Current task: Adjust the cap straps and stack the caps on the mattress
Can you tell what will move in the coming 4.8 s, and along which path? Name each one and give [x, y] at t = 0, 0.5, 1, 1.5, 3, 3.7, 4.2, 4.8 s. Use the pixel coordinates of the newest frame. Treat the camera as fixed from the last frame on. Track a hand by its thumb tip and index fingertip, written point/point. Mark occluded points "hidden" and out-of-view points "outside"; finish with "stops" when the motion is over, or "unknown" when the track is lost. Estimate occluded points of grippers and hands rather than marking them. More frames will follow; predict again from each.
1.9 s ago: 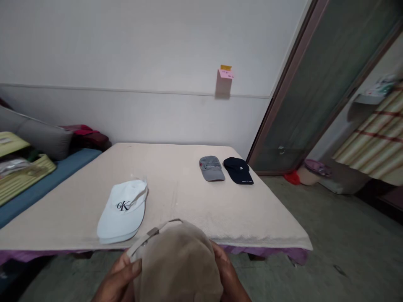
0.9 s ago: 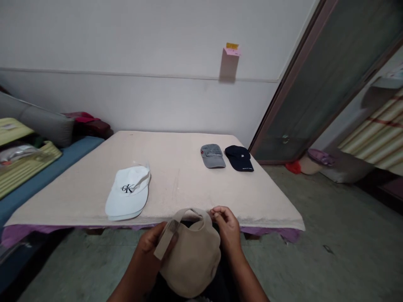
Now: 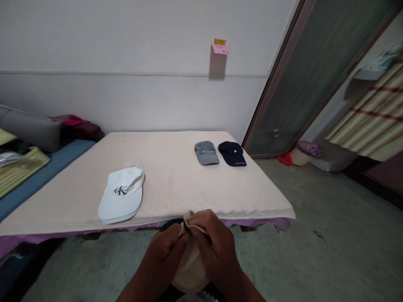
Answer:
beige baseball cap: [190, 264] [191, 274] [177, 264] [178, 252] [123, 189] stops
gray 'Always' cap: [207, 153] [207, 153] [207, 153] [207, 153] [207, 153] [207, 153] [206, 151] [188, 183]
left hand: [189, 237]/[187, 249] [186, 254]/[187, 263] [165, 222]/[169, 216] [146, 225]/[156, 226] [116, 178]/[115, 174] [164, 192]/[165, 194] [164, 192]/[165, 194] [170, 184]/[177, 189]
right hand: [196, 229]/[190, 227] [200, 242]/[191, 239] [210, 215]/[202, 225] [205, 232]/[196, 223] [190, 222]/[189, 223] [208, 173]/[209, 174] [212, 159]/[210, 160] [202, 202]/[204, 206]

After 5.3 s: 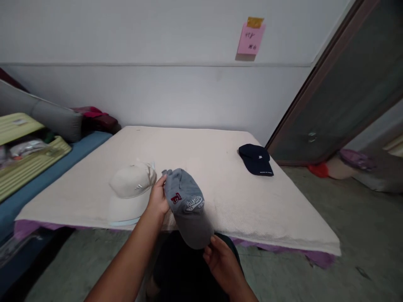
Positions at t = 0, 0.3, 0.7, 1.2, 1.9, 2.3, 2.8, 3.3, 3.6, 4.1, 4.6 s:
gray 'Always' cap: [188, 206] [193, 195] [195, 212] [227, 230] [219, 299] [218, 298] [220, 295] [216, 296] [217, 295] [217, 300] [219, 296]
left hand: [170, 176]/[171, 173] [192, 198]/[194, 188] [197, 215]/[203, 216] [209, 239]/[212, 244] [213, 249]/[208, 265] [212, 246]/[209, 261] [211, 245]/[209, 260] [211, 248]/[208, 263] [211, 248]/[212, 262] [211, 247]/[212, 263] [206, 244]/[208, 258]
right hand: [211, 236]/[211, 239] [208, 228]/[207, 223] [237, 230]/[233, 226] [219, 266]/[217, 250] [226, 256]/[210, 249] [224, 253]/[214, 255] [226, 247]/[219, 247] [219, 249]/[218, 257] [219, 243]/[220, 248] [220, 249]/[208, 248] [218, 239]/[217, 244]

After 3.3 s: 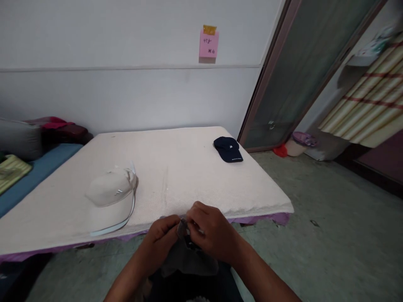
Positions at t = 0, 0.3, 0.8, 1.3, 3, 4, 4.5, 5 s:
gray 'Always' cap: [188, 254] [189, 254] [188, 256] [190, 253] [175, 257] [136, 243] [109, 197] hidden
right hand: [192, 223]/[191, 229] [193, 219]/[193, 223] [192, 223]/[183, 224] [190, 216]/[190, 219] [194, 221]/[189, 217] [152, 219]/[147, 213] [149, 193]/[149, 193] [168, 205]/[167, 203]

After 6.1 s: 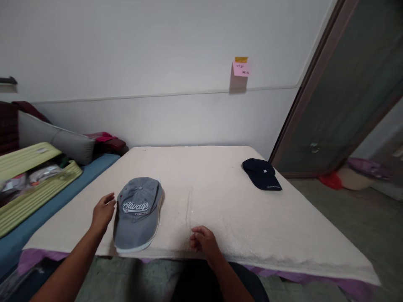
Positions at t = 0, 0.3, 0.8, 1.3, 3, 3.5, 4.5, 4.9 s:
gray 'Always' cap: [138, 211] [139, 211] [142, 208] [145, 198] stops
navy baseball cap: [261, 174] [261, 174] [261, 174] [261, 174] [263, 173] [250, 180] [215, 192] [205, 210]
left hand: [116, 199]/[115, 193] [133, 243]/[115, 227] [140, 241]/[121, 219] [141, 229]/[124, 214] [182, 222]/[183, 217] [182, 221]/[183, 216] [188, 196]/[204, 199] [192, 192]/[198, 188]
right hand: [194, 232]/[193, 231] [194, 234]/[193, 231] [193, 234]/[193, 232] [194, 233]/[193, 231] [273, 184]/[270, 184] [255, 192]/[255, 196] [233, 210]/[229, 210] [221, 247]/[214, 253]

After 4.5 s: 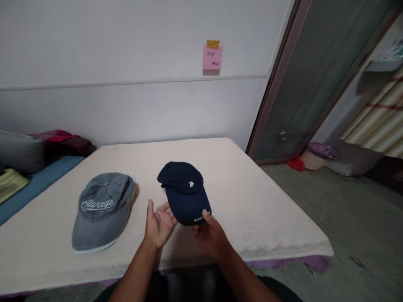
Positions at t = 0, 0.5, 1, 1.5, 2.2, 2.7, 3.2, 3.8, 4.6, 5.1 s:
navy baseball cap: [185, 191] [172, 210] [171, 217] [167, 214] [191, 236] [193, 236] [192, 239] [192, 238] [179, 235] [174, 232]
left hand: [154, 200]/[174, 200] [159, 194]/[164, 190] [151, 200]/[152, 197] [163, 205]/[166, 195] [184, 223]/[194, 212] [188, 206]/[193, 206] [192, 209]/[195, 212] [191, 209]/[196, 210] [167, 199]/[169, 195] [158, 199]/[163, 199]
right hand: [202, 209]/[199, 210] [189, 253]/[183, 261] [202, 298]/[184, 295] unknown

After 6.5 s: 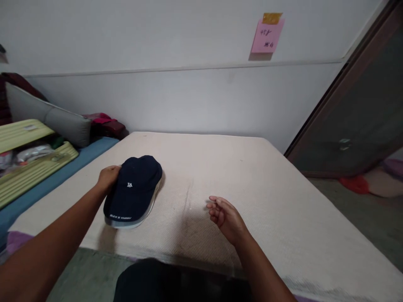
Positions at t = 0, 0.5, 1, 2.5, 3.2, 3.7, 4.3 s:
right hand: [217, 199]/[212, 198] [216, 203]/[213, 203] [214, 207]/[212, 208] [219, 225]/[220, 231] [276, 183]/[242, 214] outside/[316, 243] unknown

